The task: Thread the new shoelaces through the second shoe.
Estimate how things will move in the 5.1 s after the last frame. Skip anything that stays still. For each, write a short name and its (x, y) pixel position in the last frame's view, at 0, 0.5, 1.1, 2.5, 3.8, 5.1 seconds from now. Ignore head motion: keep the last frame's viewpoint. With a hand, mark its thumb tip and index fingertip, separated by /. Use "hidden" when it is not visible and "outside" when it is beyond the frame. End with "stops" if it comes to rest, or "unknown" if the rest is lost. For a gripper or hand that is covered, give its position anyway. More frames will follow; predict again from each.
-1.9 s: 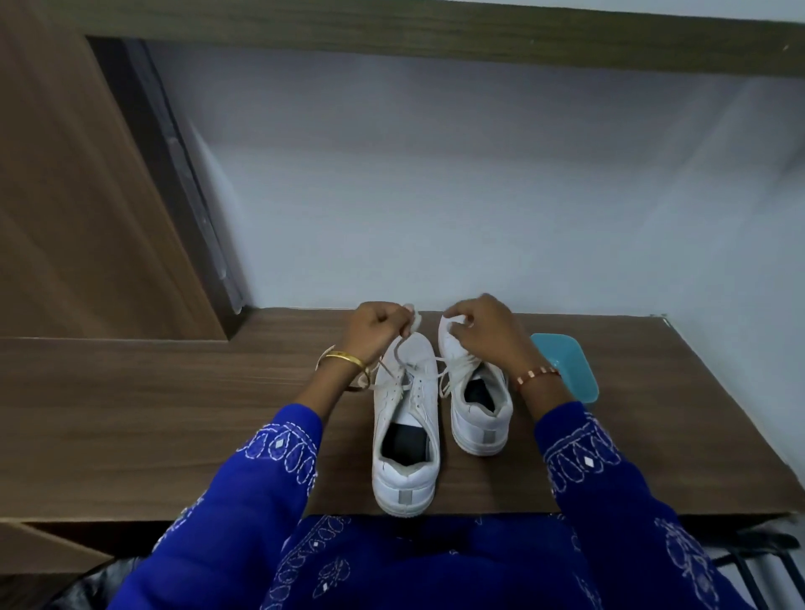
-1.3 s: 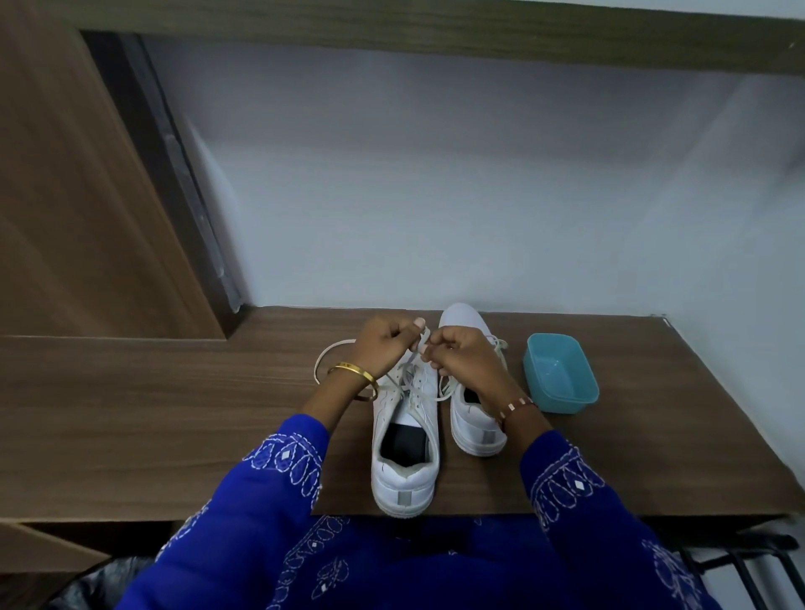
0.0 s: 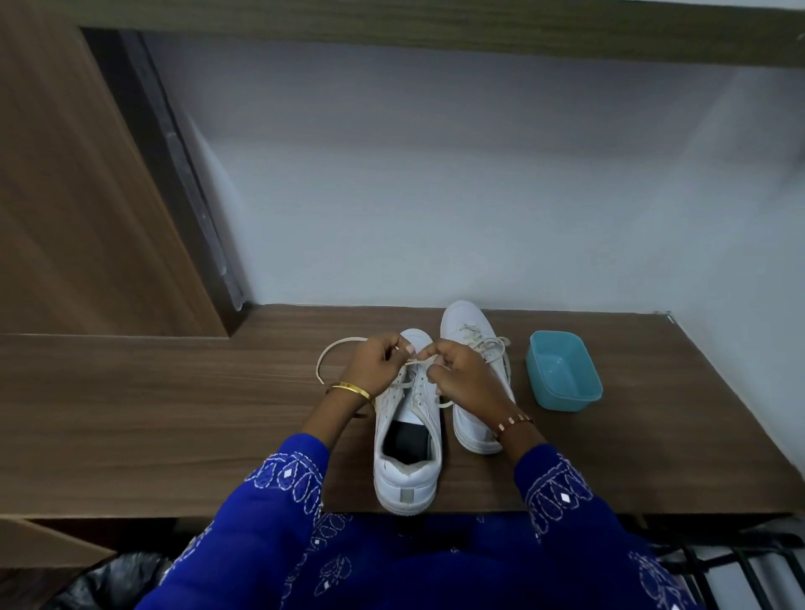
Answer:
cream shoelace: (416, 361) (435, 366) (414, 367) (407, 369) (377, 363) (356, 380)
left hand: (410, 346)/(409, 359) (407, 380)/(393, 375) (374, 367)/(374, 369) (393, 372)/(394, 374) (366, 367)/(371, 375) (340, 332)/(346, 342)
right hand: (431, 368)/(418, 362) (465, 377)/(448, 371) (437, 377)/(423, 376) (415, 374)/(412, 386) (407, 415)/(414, 406) (408, 417)/(414, 410)

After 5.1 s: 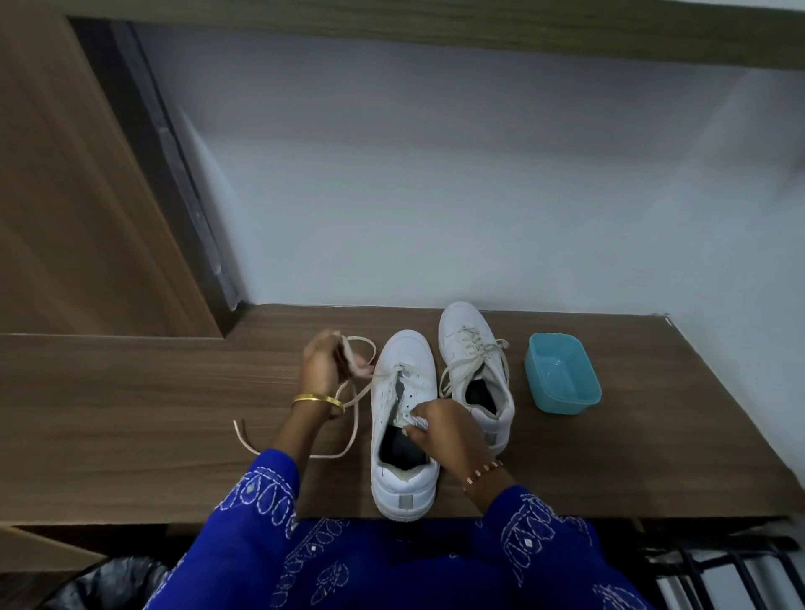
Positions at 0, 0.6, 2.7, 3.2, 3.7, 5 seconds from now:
cream shoelace: (353, 384) (371, 382) (373, 373) (378, 369) (384, 343) (413, 371)
left hand: (337, 334)/(343, 345) (371, 382)/(370, 390) (416, 374)/(409, 377) (402, 367)/(388, 372) (366, 300)/(384, 298) (408, 369)/(415, 374)
right hand: (406, 421)/(412, 413) (407, 421)/(410, 416) (436, 423)/(435, 413) (434, 425)/(434, 419) (435, 380)/(430, 359) (427, 358)/(438, 376)

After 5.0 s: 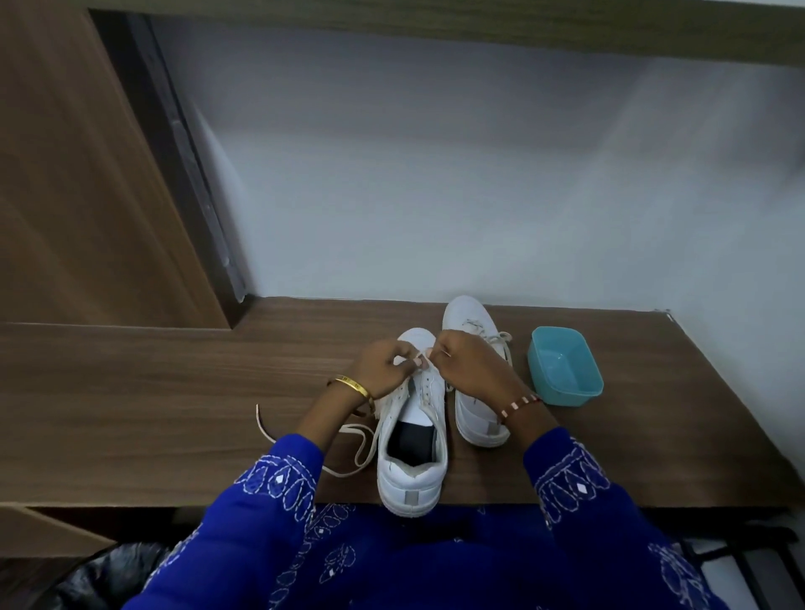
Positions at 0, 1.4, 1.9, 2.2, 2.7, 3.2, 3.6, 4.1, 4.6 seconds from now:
white sneaker, partly laced: (413, 424) (413, 424) (412, 422) (412, 423) (412, 437) stops
cream shoelace: (419, 360) (425, 366) (410, 379) (413, 381) (355, 423) (351, 426) (346, 426) (420, 393) (443, 373)
left hand: (414, 358)/(420, 364) (423, 376)/(426, 380) (409, 382)/(401, 393) (413, 377)/(413, 387) (410, 389)/(414, 398) (407, 391)/(415, 400) (408, 388)/(411, 395) (405, 395)/(416, 392) (419, 411)/(400, 383)
right hand: (433, 347)/(444, 364) (453, 353)/(444, 350) (420, 410)/(430, 385) (437, 424)/(432, 404) (439, 438)/(427, 397) (437, 437)/(425, 394) (432, 443)/(421, 397) (433, 387)/(429, 391) (524, 302)/(520, 301)

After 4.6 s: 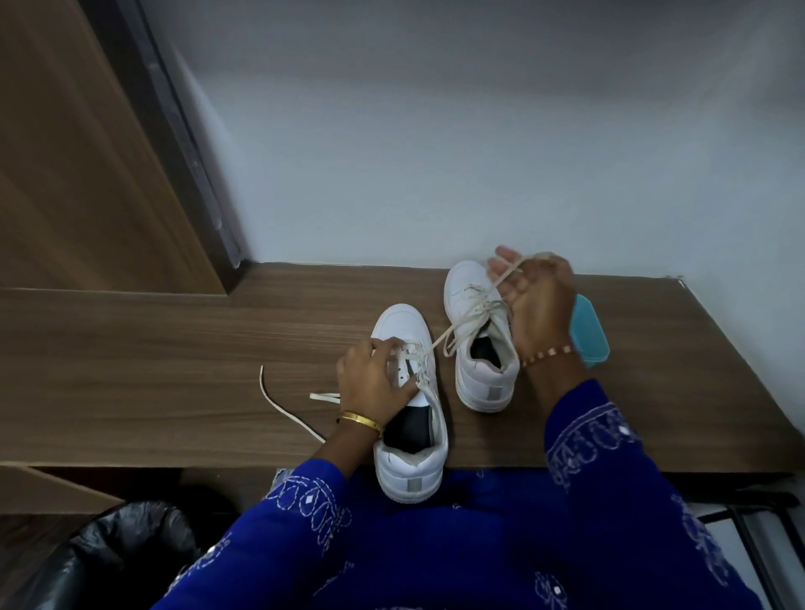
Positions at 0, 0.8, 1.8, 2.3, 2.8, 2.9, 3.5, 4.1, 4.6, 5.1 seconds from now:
cream shoelace: (443, 336) (435, 340) (437, 380) (448, 340) (443, 336) (443, 338) (471, 310) (445, 337) (424, 339) (435, 347)
left hand: (418, 376)/(399, 348) (414, 389)/(385, 350) (398, 385)/(387, 349) (399, 374)/(387, 352) (376, 348)/(377, 378) (363, 349)/(376, 370) (389, 332)/(393, 329) (385, 307)/(382, 338) (425, 321)/(419, 343) (412, 362)/(402, 349)
right hand: (529, 262)/(526, 260) (457, 328)/(444, 339) (442, 363)/(447, 380) (479, 310)/(484, 340) (462, 334)/(470, 359) (474, 336)/(475, 355) (465, 270)/(446, 270) (520, 297)/(516, 306) (424, 341)/(422, 350) (446, 340)/(437, 346)

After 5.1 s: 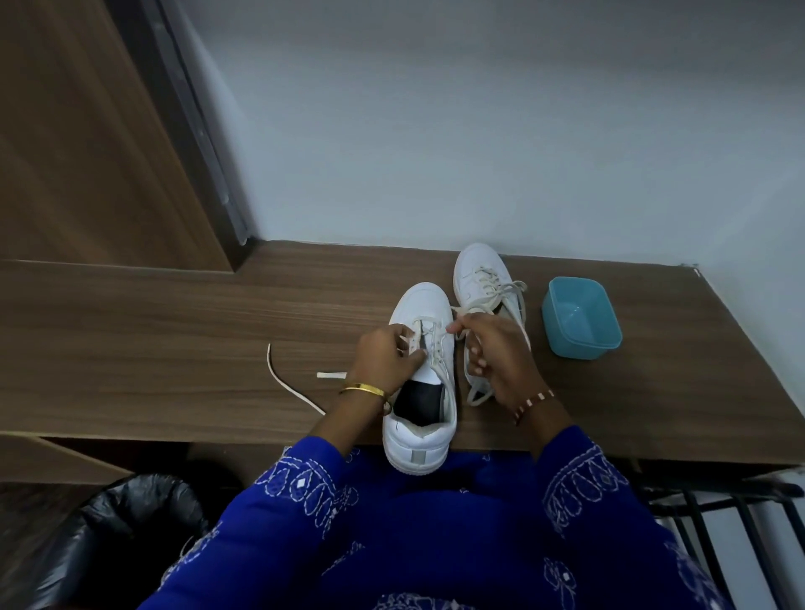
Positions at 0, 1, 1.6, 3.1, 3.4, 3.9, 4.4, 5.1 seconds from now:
cream shoelace: (447, 328) (414, 331) (409, 336) (374, 349) (335, 348) (325, 371) (365, 368) (352, 357)
left hand: (422, 344)/(411, 331) (392, 346)/(394, 364) (394, 336)/(403, 351) (366, 314)/(360, 323) (253, 326)/(262, 317) (397, 336)/(391, 339) (379, 329)/(370, 361) (362, 292)/(369, 299)
right hand: (457, 322)/(448, 327) (424, 333)/(425, 345) (414, 332)/(415, 339) (444, 404)/(438, 385) (446, 396)/(441, 383) (441, 379)/(434, 370) (445, 367)/(433, 364) (438, 378)/(437, 371)

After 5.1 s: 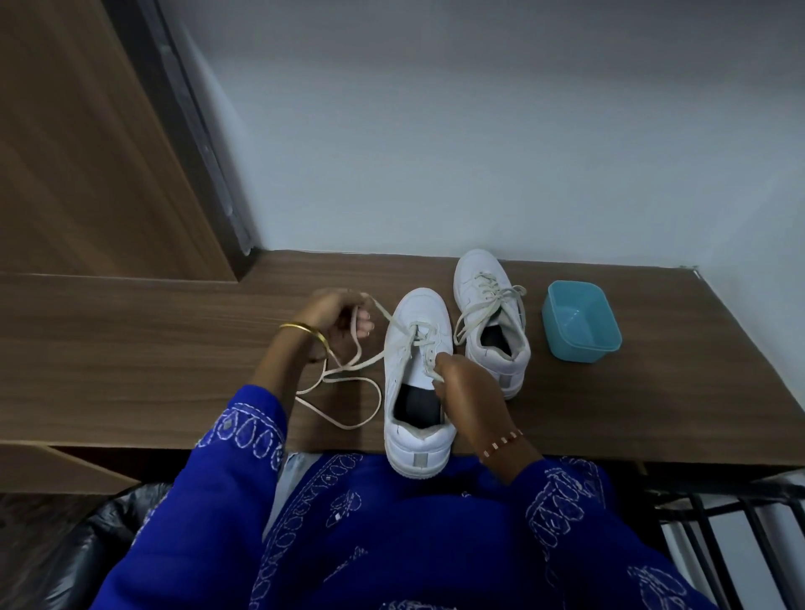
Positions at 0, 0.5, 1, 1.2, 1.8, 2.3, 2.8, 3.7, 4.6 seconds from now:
cream shoelace: (353, 362) (367, 344) (360, 326) (371, 336) (405, 305) (388, 303) (406, 321) (352, 354) (341, 358)
left hand: (362, 298)/(369, 305) (376, 274)/(386, 264) (316, 320)/(327, 309) (332, 328)/(325, 343) (419, 309)/(408, 275) (370, 288)/(377, 304) (402, 323)/(415, 293) (420, 322)/(429, 330) (418, 335)/(411, 333)
right hand: (439, 383)/(438, 375) (361, 340)/(367, 347) (499, 240)/(494, 257) (462, 255)/(454, 265) (429, 287)/(431, 301) (451, 291)/(451, 301) (435, 319)/(439, 314) (440, 318)/(447, 316) (435, 378)/(440, 365)

